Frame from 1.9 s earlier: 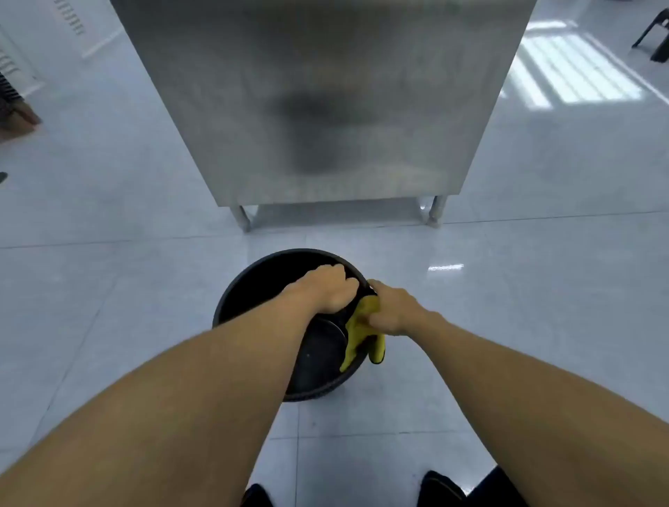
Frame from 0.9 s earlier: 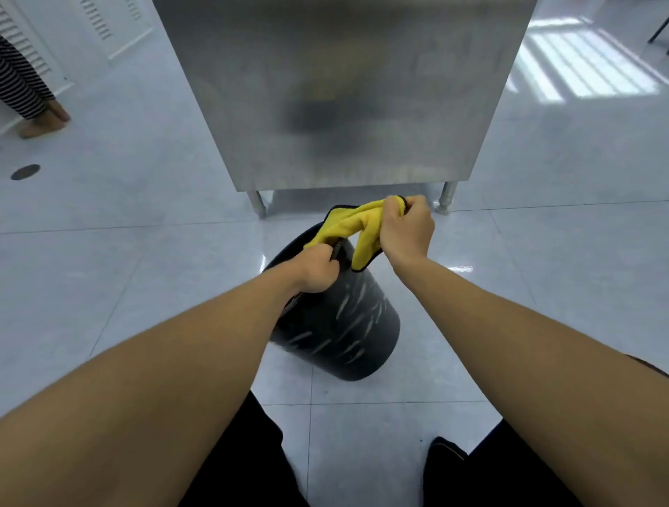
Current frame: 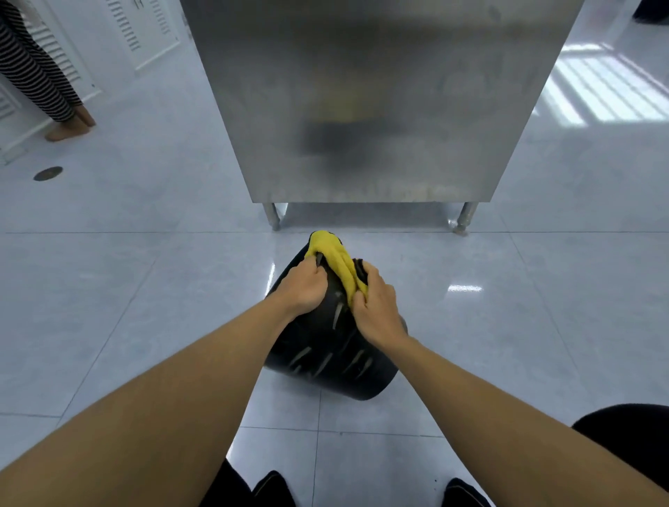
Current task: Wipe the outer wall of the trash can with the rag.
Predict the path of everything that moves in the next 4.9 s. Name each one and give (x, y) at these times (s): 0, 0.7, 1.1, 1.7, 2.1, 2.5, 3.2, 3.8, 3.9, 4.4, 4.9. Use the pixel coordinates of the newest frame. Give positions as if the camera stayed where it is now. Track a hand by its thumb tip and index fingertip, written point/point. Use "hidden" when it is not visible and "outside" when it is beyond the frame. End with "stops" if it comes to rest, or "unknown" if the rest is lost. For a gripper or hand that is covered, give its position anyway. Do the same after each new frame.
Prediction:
black plastic trash can: (330, 329) (327, 326) (331, 324) (333, 321) (333, 320) (334, 316) (333, 308) (335, 311) (335, 310) (337, 305) (333, 313)
yellow rag with black trim: (338, 261) (356, 293) (364, 300) (384, 313) (387, 320) (363, 288) (373, 305) (351, 275) (362, 293) (387, 313) (347, 274)
left hand: (319, 266)/(323, 271) (315, 268)/(316, 280) (325, 265)/(326, 280) (323, 260)/(322, 267) (324, 260)/(317, 244) (314, 270)/(311, 251) (316, 266)/(312, 232) (321, 265)/(316, 256) (320, 267)/(316, 257) (319, 264)/(313, 232) (319, 262)/(312, 256)
right hand: (360, 291)/(358, 265) (347, 293)/(349, 291) (357, 291)/(362, 273) (383, 299)/(381, 294) (391, 304)/(389, 302) (355, 290)/(354, 279) (373, 294)/(371, 290) (340, 279)/(340, 264) (355, 285)/(356, 272) (388, 301)/(388, 294) (334, 278)/(334, 263)

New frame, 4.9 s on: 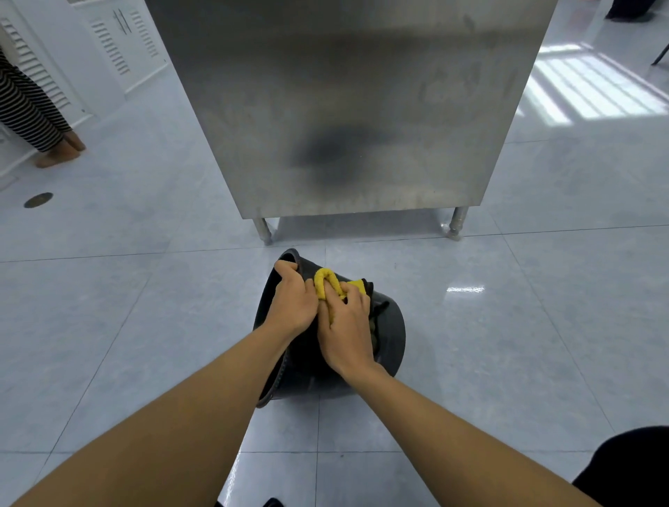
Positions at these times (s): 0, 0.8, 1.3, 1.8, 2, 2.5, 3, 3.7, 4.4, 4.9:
black plastic trash can: (324, 330) (323, 324) (327, 320) (328, 313) (324, 316) (325, 313) (324, 333) (316, 329) (324, 323) (322, 326)
yellow rag with black trim: (336, 290) (333, 296) (384, 335) (326, 299) (337, 302) (344, 308) (363, 326) (336, 298) (354, 317) (351, 313)
left hand: (307, 279)/(299, 273) (302, 284)/(291, 247) (306, 287)/(296, 259) (307, 285)/(305, 247) (309, 282)/(304, 268) (306, 289)/(297, 249) (310, 281)/(300, 267) (303, 288)/(296, 251) (308, 286)/(297, 250) (310, 286)/(295, 261)
right hand: (323, 295)/(322, 278) (320, 303)/(321, 284) (390, 317)/(389, 315) (317, 293)/(315, 280) (331, 295)/(331, 285) (337, 303)/(336, 293) (367, 305)/(365, 301) (327, 300)/(322, 290) (348, 308)/(349, 294) (347, 301)/(349, 286)

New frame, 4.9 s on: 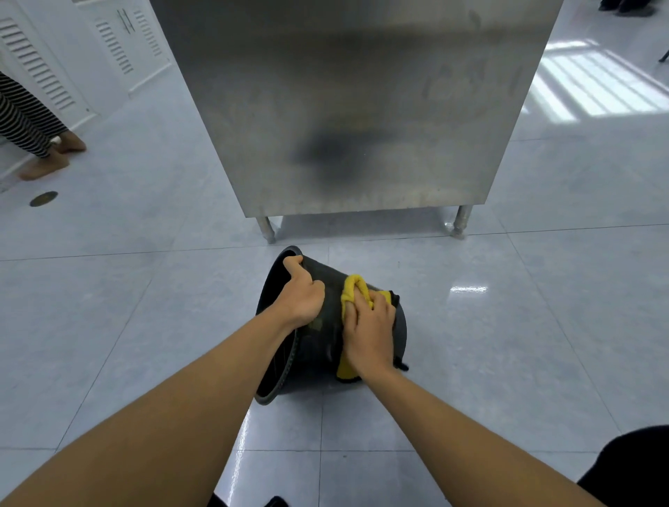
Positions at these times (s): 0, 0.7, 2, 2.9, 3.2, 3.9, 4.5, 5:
yellow rag with black trim: (355, 312) (349, 295) (357, 325) (332, 287) (351, 328) (356, 325) (355, 304) (334, 302)
left hand: (314, 284)/(299, 259) (311, 290)/(290, 260) (310, 279)/(299, 261) (314, 282)/(308, 266) (308, 275)/(301, 246) (311, 288)/(292, 260) (304, 286)/(285, 248) (317, 291)/(293, 249)
right hand: (351, 300)/(353, 284) (339, 304)/(336, 293) (355, 306)/(356, 296) (318, 297)/(314, 282) (351, 308)/(353, 295) (357, 305)/(356, 295) (347, 304)/(343, 301) (327, 301)/(328, 284)

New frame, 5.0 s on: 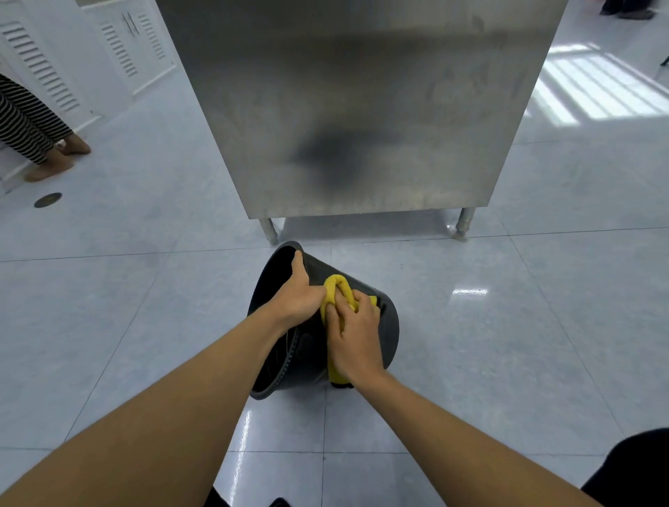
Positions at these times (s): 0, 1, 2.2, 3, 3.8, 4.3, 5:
black plastic trash can: (319, 322) (326, 335) (312, 345) (311, 340) (311, 323) (317, 315) (307, 323)
yellow rag with black trim: (339, 303) (378, 360) (349, 363) (355, 344) (320, 318) (359, 341) (351, 342)
left hand: (321, 293)/(297, 251) (320, 296)/(307, 258) (296, 273)/(292, 267) (292, 291)/(271, 260) (303, 295)/(290, 268) (306, 279)/(298, 245) (295, 287)/(276, 259)
right hand: (332, 302)/(332, 286) (389, 323)/(386, 328) (353, 323)/(348, 329) (355, 323)/(358, 311) (308, 319)/(313, 291) (363, 325)/(367, 317) (351, 333)/(357, 319)

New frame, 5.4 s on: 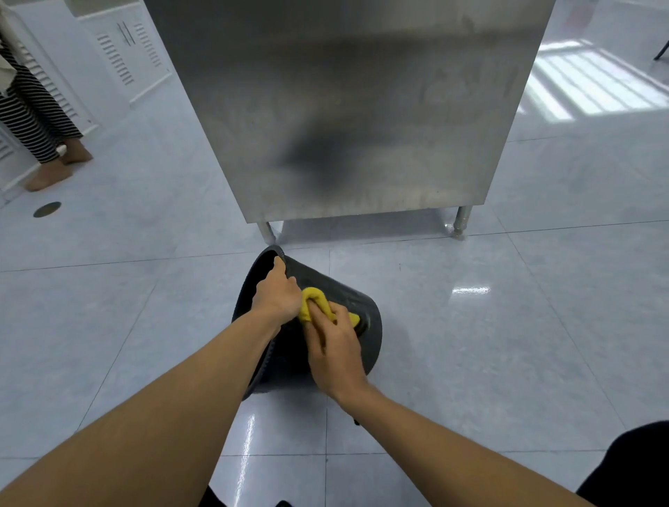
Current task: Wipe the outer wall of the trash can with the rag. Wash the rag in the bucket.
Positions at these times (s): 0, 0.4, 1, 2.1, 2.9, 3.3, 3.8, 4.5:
black plastic trash can: (305, 326) (306, 333) (303, 328) (310, 327) (312, 326) (320, 324) (326, 321) (322, 334)
yellow rag with black trim: (319, 308) (342, 321) (333, 310) (337, 322) (360, 386) (393, 364) (427, 330) (417, 278)
left hand: (289, 274)/(274, 253) (286, 284)/(273, 255) (283, 284)/(270, 252) (301, 279)/(292, 250) (331, 283)/(319, 251) (359, 309)/(357, 296) (361, 355)/(366, 353) (409, 327)/(410, 290)
right hand: (308, 319)/(304, 297) (335, 319)/(339, 297) (328, 313)/(322, 303) (329, 315)/(330, 293) (364, 346)/(375, 348) (379, 309)/(395, 320) (400, 297)/(425, 295) (398, 249)/(383, 229)

